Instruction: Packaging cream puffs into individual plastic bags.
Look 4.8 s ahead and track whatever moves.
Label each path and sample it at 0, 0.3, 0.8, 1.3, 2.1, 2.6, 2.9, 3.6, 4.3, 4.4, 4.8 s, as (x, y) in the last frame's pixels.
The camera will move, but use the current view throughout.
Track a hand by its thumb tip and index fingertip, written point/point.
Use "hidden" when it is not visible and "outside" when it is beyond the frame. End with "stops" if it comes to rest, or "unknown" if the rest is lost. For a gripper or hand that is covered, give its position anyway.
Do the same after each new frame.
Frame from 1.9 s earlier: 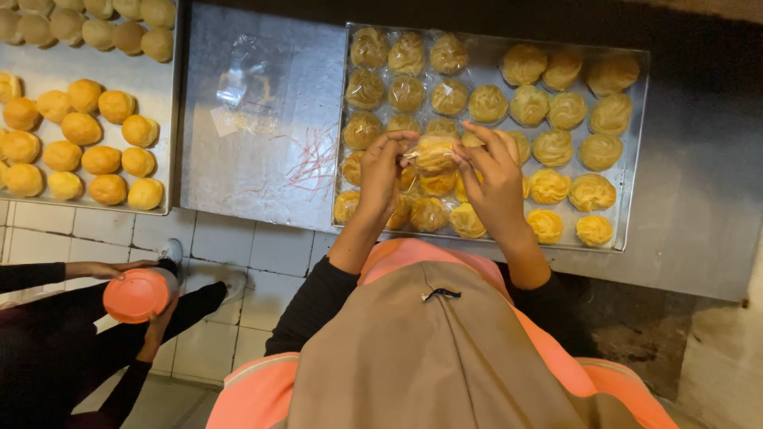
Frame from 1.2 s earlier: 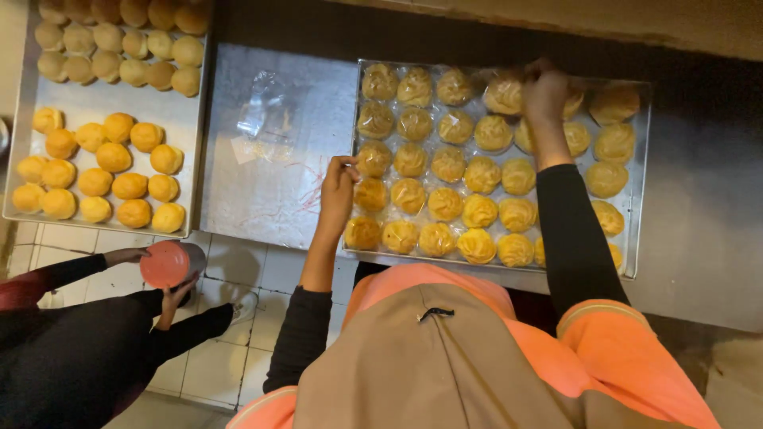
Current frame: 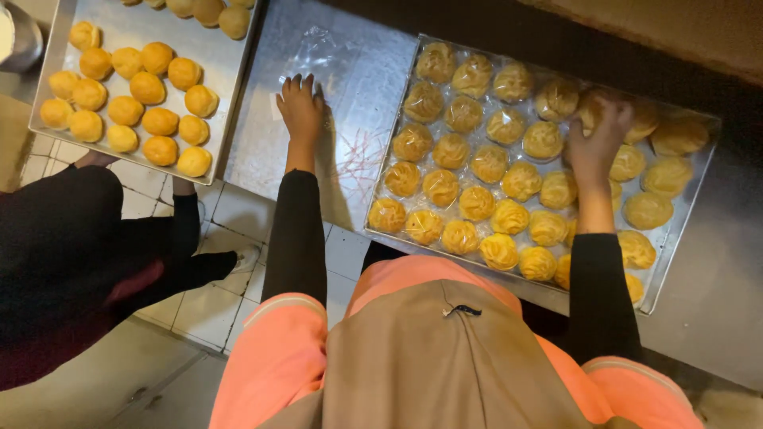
golden cream puff: (542, 141) (542, 141) (542, 141) (542, 141) (542, 141) (542, 141) (542, 141) (534, 136) (502, 188) (480, 207) (461, 183)
clear plastic bag: hidden (305, 98) (430, 158) (440, 192) (458, 186) (458, 162) (464, 190) (396, 152) (415, 154) (435, 161) (439, 156)
left hand: (317, 97)/(311, 77) (312, 89)/(312, 85) (395, 129)/(397, 138) (427, 197)/(431, 162) (461, 174)/(468, 165) (508, 245)/(506, 230) (450, 188)/(421, 119) (359, 134)/(372, 120) (385, 137)/(393, 114) (400, 143)/(404, 113) (425, 168)/(415, 103)
right hand: (576, 120)/(597, 99) (611, 159)/(621, 143) (465, 187)/(494, 128) (463, 183)/(460, 167) (462, 210)/(465, 202) (470, 221)/(464, 205) (440, 223)/(455, 168) (528, 132)/(541, 132) (492, 203)/(501, 172) (483, 221)/(482, 184) (488, 203)/(487, 167)

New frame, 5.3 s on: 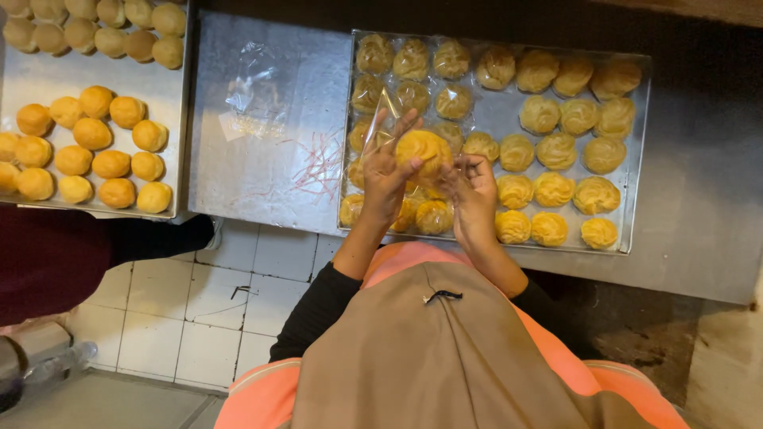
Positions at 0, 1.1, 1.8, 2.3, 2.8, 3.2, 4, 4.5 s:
golden cream puff: (422, 154) (440, 150) (466, 170) (462, 183) (487, 184) (484, 194) stops
clear plastic bag: (408, 141) (449, 148) (466, 173) (463, 178) (487, 177) (488, 189) (485, 196) (485, 196)
left hand: (422, 163)/(383, 109) (343, 159)/(389, 119) (474, 206)/(459, 194) (450, 177)/(451, 169) (484, 159)/(490, 149) (493, 197)/(490, 183) (498, 193)/(498, 180) (493, 192)/(490, 193)
right hand: (448, 164)/(457, 161) (473, 164)/(469, 161) (469, 181)/(469, 176) (480, 176)/(486, 174) (498, 171)/(505, 174) (495, 174)/(499, 176) (500, 177)/(505, 180) (494, 180)/(496, 184)

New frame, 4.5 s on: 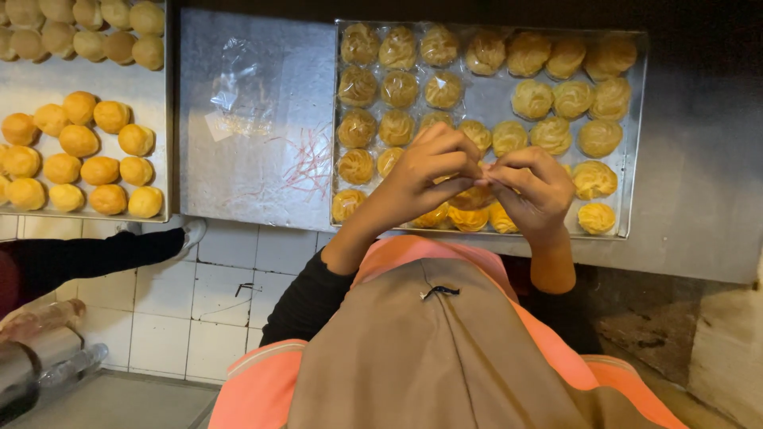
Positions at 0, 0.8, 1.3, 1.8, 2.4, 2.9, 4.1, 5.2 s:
golden cream puff: (471, 192) (470, 162) (470, 169) (455, 150) (452, 146) (430, 153) (486, 101) (485, 97)
clear plastic bag: (473, 187) (470, 160) (470, 165) (455, 146) (452, 142) (429, 151) (486, 101) (485, 97)
left hand: (481, 182)/(478, 184) (452, 176)/(441, 139) (458, 152)/(454, 142) (420, 131)/(406, 125) (416, 125)/(399, 126) (401, 135)/(379, 133) (313, 153)/(302, 99) (261, 98)/(255, 101)
right hand: (482, 169)/(485, 173) (502, 151)/(504, 151) (497, 157)/(501, 156) (514, 143)/(516, 144) (495, 143)/(476, 125) (447, 159)/(448, 147) (497, 99)/(504, 100) (513, 147)/(527, 129)

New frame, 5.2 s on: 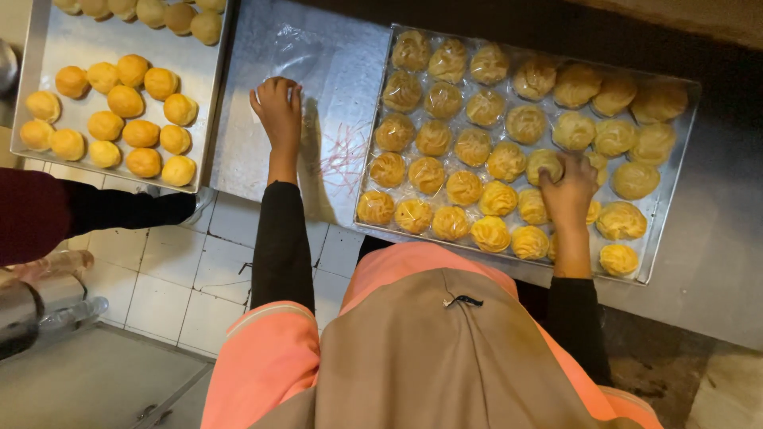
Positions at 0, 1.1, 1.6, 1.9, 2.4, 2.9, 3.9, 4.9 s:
clear plastic bag: (284, 89) (444, 162) (451, 148) (448, 136) (437, 168) (404, 152) (426, 145) (444, 137)
golden cream puff: (505, 161) (505, 161) (505, 161) (505, 161) (505, 161) (503, 155) (468, 184) (450, 153)
left hand: (301, 86)/(295, 87) (439, 169)/(438, 122) (462, 168)/(465, 167) (501, 221)/(505, 217) (410, 141)/(414, 118) (370, 132)/(377, 116) (393, 138)/(400, 102) (455, 171)/(431, 126)
right hand: (540, 172)/(557, 157) (439, 192)/(431, 177) (449, 189)/(456, 167) (444, 188)/(432, 142) (428, 210)/(435, 183) (493, 153)/(515, 145) (492, 180)/(476, 172) (471, 184)/(480, 169)

